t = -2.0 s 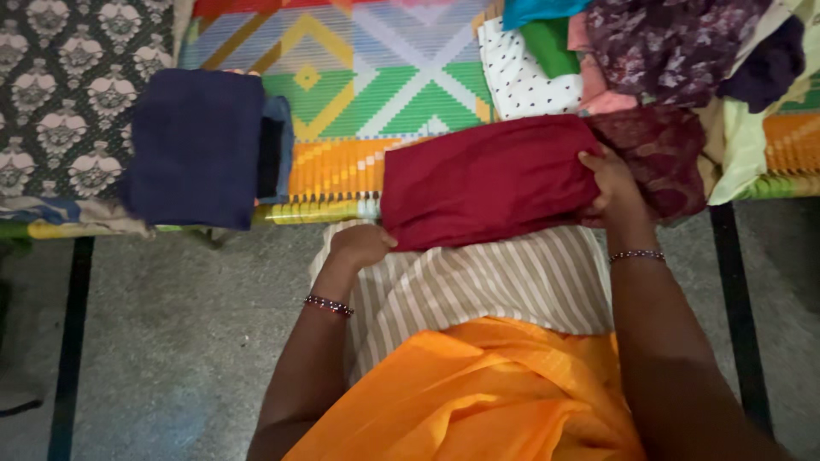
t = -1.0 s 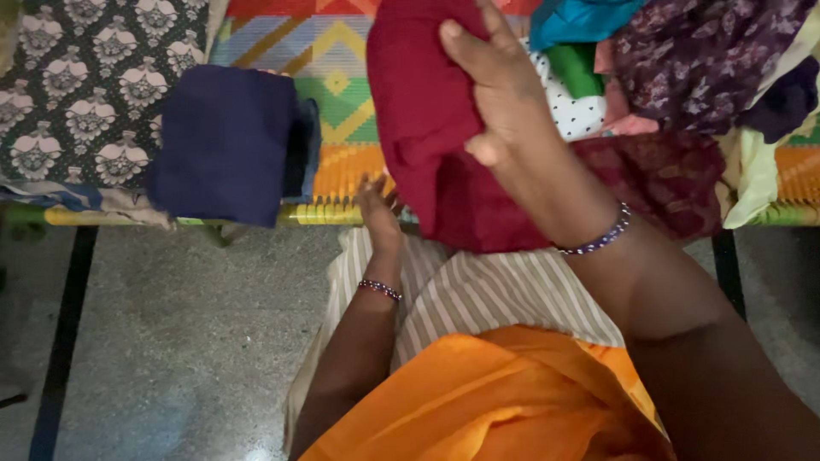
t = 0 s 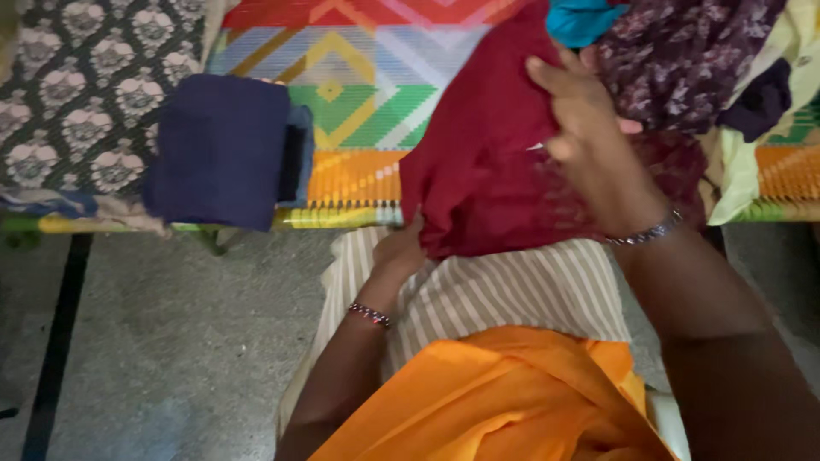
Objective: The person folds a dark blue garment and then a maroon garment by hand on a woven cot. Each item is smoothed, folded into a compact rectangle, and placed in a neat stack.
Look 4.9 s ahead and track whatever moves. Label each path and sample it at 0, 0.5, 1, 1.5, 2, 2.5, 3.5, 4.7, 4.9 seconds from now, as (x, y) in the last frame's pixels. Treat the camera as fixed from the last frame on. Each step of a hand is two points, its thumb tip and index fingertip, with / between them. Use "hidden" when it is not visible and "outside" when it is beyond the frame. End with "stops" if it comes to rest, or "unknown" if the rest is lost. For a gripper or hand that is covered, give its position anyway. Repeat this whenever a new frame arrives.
maroon garment: (506, 166) (562, 195) (548, 203) (556, 197) (493, 207) (494, 211) (491, 222) stops
left hand: (429, 244)/(416, 206) (433, 226)/(420, 208) (444, 219)/(416, 216) (429, 208)/(428, 190) (365, 210)/(361, 194) (382, 230)/(360, 197) (453, 208)/(452, 174) (375, 211)/(354, 211) (379, 227)/(360, 226)
right hand: (532, 64)/(535, 31) (682, 171)/(682, 153) (647, 186)/(665, 174) (654, 175)/(666, 157) (601, 174)/(602, 171) (596, 203)/(615, 177) (478, 206)/(490, 181) (496, 210)/(525, 172) (467, 230)/(486, 188)

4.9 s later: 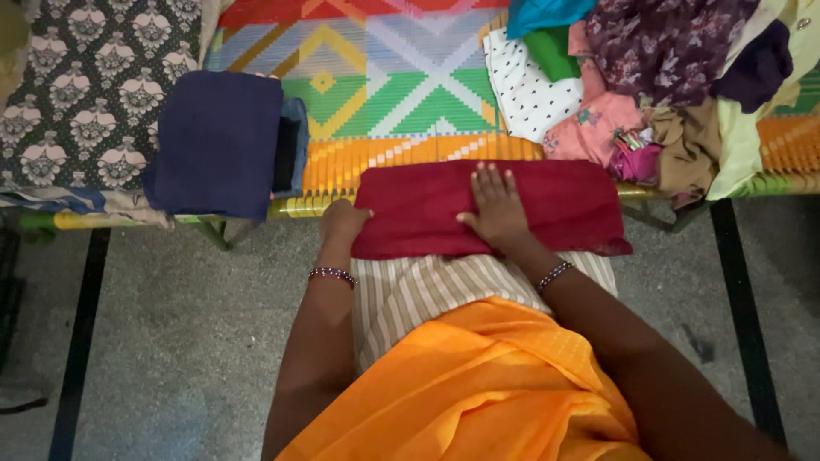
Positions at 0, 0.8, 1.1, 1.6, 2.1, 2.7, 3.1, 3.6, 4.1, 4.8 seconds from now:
maroon garment: (487, 209) (540, 204) (539, 200) (542, 203) (554, 199) (543, 202) (539, 203) (543, 208) (541, 198) (561, 180)
left hand: (371, 215)/(353, 214) (575, 166)/(565, 152) (584, 214)/(597, 198) (520, 244)/(495, 186) (486, 248)/(492, 219) (487, 256)/(480, 252) (478, 257)/(476, 257) (486, 203)/(471, 213) (485, 191)/(486, 198) (473, 187)/(494, 211)
right hand: (458, 214)/(476, 171) (635, 156)/(569, 152) (597, 187)/(590, 183) (579, 197)/(591, 170) (595, 207)/(597, 180) (558, 208)/(579, 176) (563, 206)/(585, 175) (592, 198)/(589, 198) (597, 188)/(582, 187) (598, 167)/(606, 128)

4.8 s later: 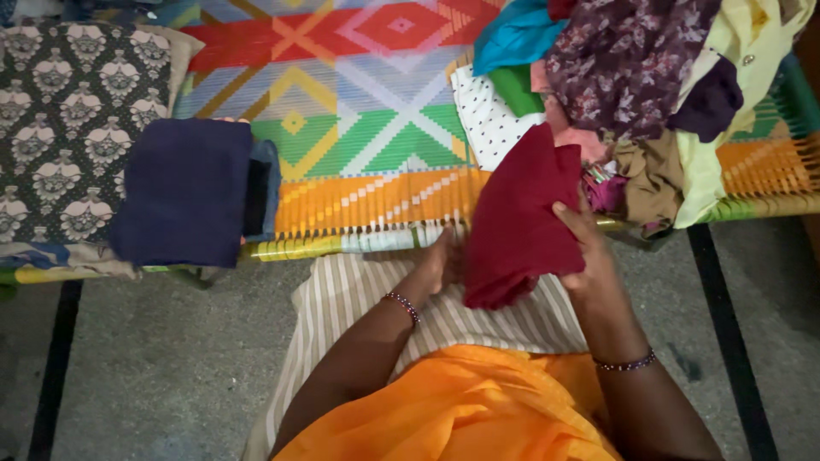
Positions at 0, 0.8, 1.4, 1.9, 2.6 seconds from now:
maroon garment: (523, 220) (491, 242) (394, 221) (144, 119) (184, 199)
left hand: (447, 224)/(471, 245) (442, 232)/(447, 223) (384, 216)/(371, 196) (123, 172)/(95, 160) (186, 240)/(161, 237)
right hand: (554, 208)/(561, 169) (532, 227)/(523, 208) (536, 221)/(524, 220) (535, 233)/(526, 223) (524, 227)/(520, 216)

